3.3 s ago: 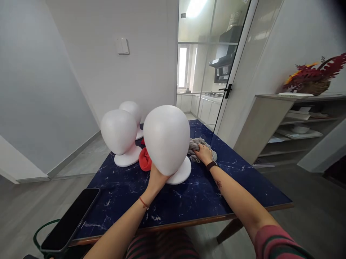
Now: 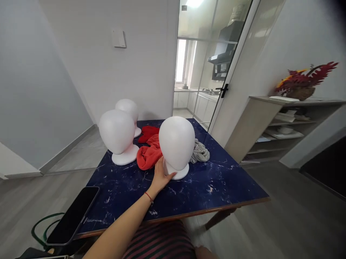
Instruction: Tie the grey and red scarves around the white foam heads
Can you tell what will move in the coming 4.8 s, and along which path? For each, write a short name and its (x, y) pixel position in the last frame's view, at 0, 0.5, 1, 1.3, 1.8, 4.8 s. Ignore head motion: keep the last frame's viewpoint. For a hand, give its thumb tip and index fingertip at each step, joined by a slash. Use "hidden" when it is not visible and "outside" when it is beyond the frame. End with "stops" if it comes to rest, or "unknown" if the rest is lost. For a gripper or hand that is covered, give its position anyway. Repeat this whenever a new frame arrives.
grey scarf: (200, 153) (202, 153) (203, 167) (203, 181) (182, 193) (170, 200)
left hand: (176, 174)/(166, 157) (175, 173)/(165, 158) (161, 168)/(158, 166) (193, 202)/(197, 183) (145, 200)/(152, 191) (138, 200)/(150, 194)

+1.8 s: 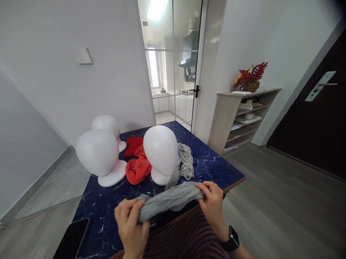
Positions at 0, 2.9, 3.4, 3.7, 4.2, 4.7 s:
grey scarf: (173, 196) (162, 205) (180, 151) (161, 106) (169, 189) (172, 195)
left hand: (140, 214)/(145, 203) (132, 216)/(144, 206) (101, 185)/(91, 203) (116, 152)/(115, 141) (168, 190)/(173, 183) (163, 188)/(160, 194)
right hand: (203, 195)/(196, 186) (198, 186)/(193, 194) (232, 118)/(235, 134) (177, 99)/(174, 98) (179, 166)/(177, 168) (177, 169)/(174, 171)

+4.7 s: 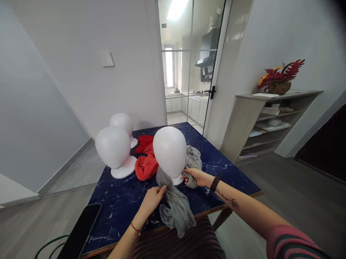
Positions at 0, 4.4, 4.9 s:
grey scarf: (176, 196) (182, 184) (185, 190)
left hand: (168, 187)/(165, 193) (174, 178)/(181, 179) (179, 182)/(180, 179)
right hand: (184, 171)/(181, 173) (175, 120)/(177, 120) (235, 208)/(227, 197)

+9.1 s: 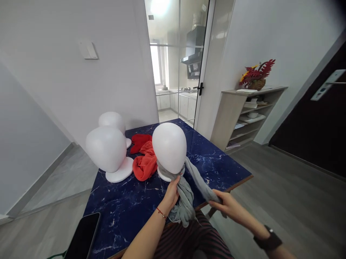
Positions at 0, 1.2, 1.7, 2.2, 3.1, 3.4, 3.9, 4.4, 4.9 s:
grey scarf: (185, 191) (188, 191) (183, 188) (185, 186) (180, 187) (182, 189) (180, 183) (178, 183) (177, 184)
left hand: (180, 176)/(181, 174) (188, 218)/(188, 222) (170, 193)/(169, 192) (163, 201)/(158, 197) (181, 189)/(179, 186) (173, 187)/(177, 180) (173, 184)/(174, 181) (173, 187)/(173, 182) (171, 186)/(170, 180)

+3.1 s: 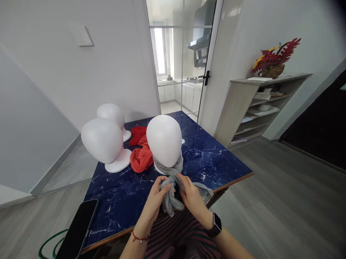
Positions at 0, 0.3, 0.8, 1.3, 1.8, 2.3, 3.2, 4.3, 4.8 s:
grey scarf: (173, 181) (174, 183) (174, 177) (173, 176) (171, 177) (170, 177) (172, 176) (167, 171) (174, 185)
left hand: (172, 183)/(171, 180) (164, 181)/(169, 175) (167, 177)/(168, 175) (167, 180)/(167, 175) (165, 180)/(164, 173) (165, 180)/(166, 176) (171, 186)/(171, 179) (157, 185)/(157, 190) (165, 183)/(161, 178)
right hand: (183, 189)/(177, 173) (176, 185)/(172, 179) (178, 173)/(174, 173) (177, 169)/(175, 168) (175, 176)/(173, 174) (176, 170)/(173, 172) (175, 183)/(172, 171) (186, 163)/(185, 162) (182, 171)/(181, 171)

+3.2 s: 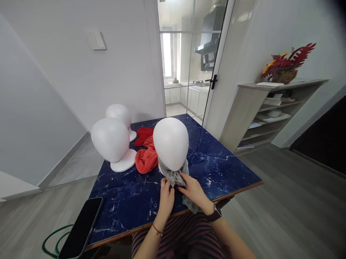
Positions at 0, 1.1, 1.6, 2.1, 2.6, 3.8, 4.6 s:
grey scarf: (176, 178) (172, 174) (179, 188) (185, 192) (177, 190) (173, 189) (172, 193)
left hand: (175, 189)/(175, 182) (161, 187)/(161, 192) (169, 186)/(165, 180) (185, 190)/(186, 186) (172, 174)/(171, 179) (172, 178)/(169, 175) (171, 176)/(169, 174)
right hand: (179, 186)/(176, 174) (191, 167)/(190, 166) (187, 175)/(186, 175) (179, 172)/(184, 178) (181, 173)/(178, 176) (177, 178)/(175, 178) (172, 188)/(173, 178)

